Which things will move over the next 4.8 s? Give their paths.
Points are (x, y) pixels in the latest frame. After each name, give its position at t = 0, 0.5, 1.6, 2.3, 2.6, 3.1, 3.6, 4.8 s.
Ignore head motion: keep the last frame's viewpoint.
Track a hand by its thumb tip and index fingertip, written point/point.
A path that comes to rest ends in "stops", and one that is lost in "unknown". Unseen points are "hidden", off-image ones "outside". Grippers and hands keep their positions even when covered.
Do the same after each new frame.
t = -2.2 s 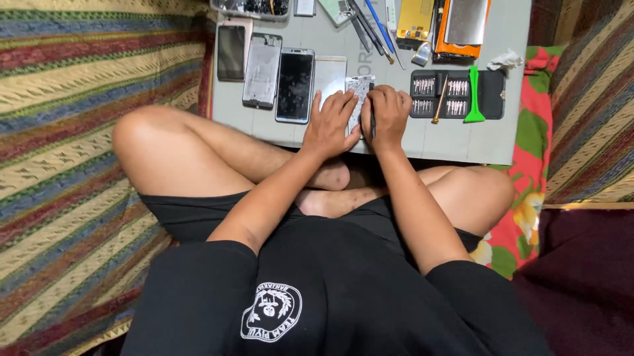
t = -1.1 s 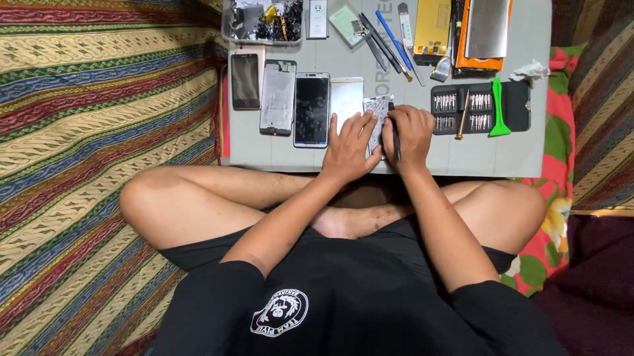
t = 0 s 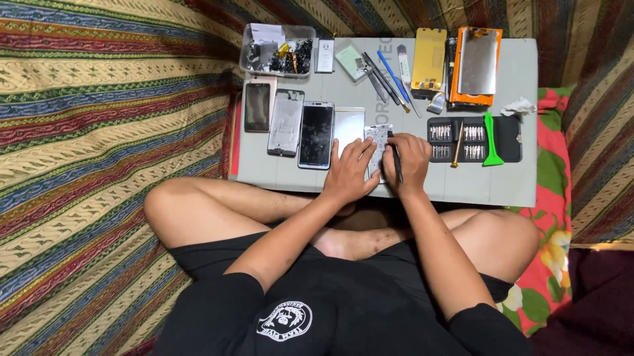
left hand: (378, 171)/(375, 144) (378, 172)/(375, 146) (378, 171)/(376, 143) (378, 170)/(375, 144) (378, 170)/(375, 143) (378, 171)/(376, 144) (378, 172)/(376, 145) (379, 136)/(380, 133)

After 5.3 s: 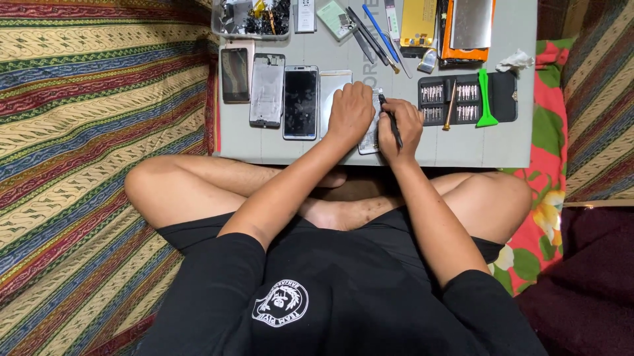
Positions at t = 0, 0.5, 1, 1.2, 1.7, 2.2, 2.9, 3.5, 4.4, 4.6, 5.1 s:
thin black scraper tool: (392, 122) (392, 121) (392, 120) (392, 121) (393, 119) (394, 120) (393, 119) (395, 118) (400, 119) (408, 112) (413, 104)
left hand: (367, 100)/(365, 99) (361, 96)/(356, 90) (365, 95)/(360, 87) (366, 86)/(367, 73) (375, 121)/(375, 98) (374, 125)/(376, 102) stops
right hand: (382, 112)/(381, 110) (382, 111)/(382, 110) (383, 110)/(381, 107) (383, 111)/(382, 108) (383, 108)/(383, 108) (385, 109)/(385, 110) (382, 105)/(383, 106) (384, 105)/(386, 106) (389, 107)/(389, 107) (397, 103)/(394, 103) (398, 101)/(397, 96)

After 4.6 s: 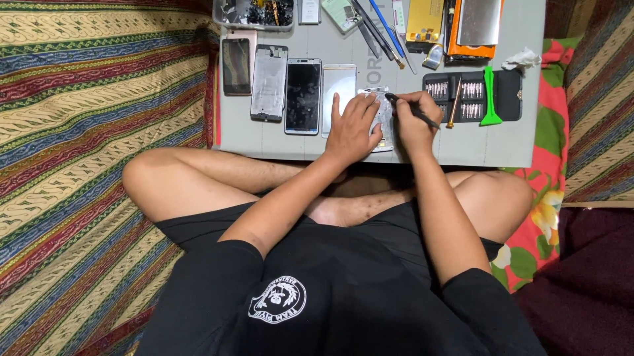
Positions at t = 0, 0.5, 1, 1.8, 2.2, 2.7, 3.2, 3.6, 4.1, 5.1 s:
thin black scraper tool: (413, 111) (418, 104) (421, 105) (420, 102) (428, 89) stops
right hand: (402, 102)/(399, 102) (402, 100)/(401, 95) (407, 103)/(421, 92) (400, 102)/(403, 98) (410, 95)/(425, 81) (418, 90)/(420, 87) stops

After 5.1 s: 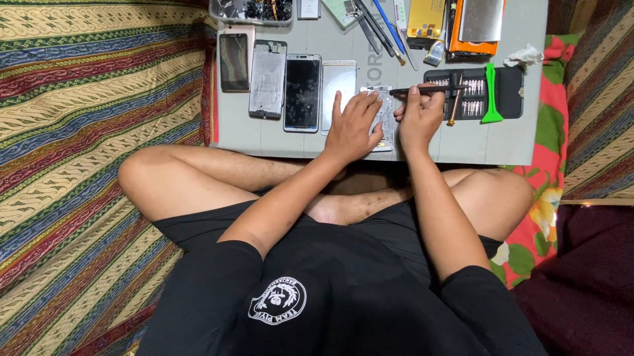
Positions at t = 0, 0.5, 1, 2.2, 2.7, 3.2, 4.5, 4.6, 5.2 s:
left hand: (380, 122)/(381, 101) (380, 122)/(381, 101) (381, 122)/(381, 101) (381, 122)/(381, 102) (381, 123)/(381, 101) (381, 122)/(379, 97) (379, 120)/(379, 118) (378, 120)/(379, 119) (377, 124)/(379, 125)

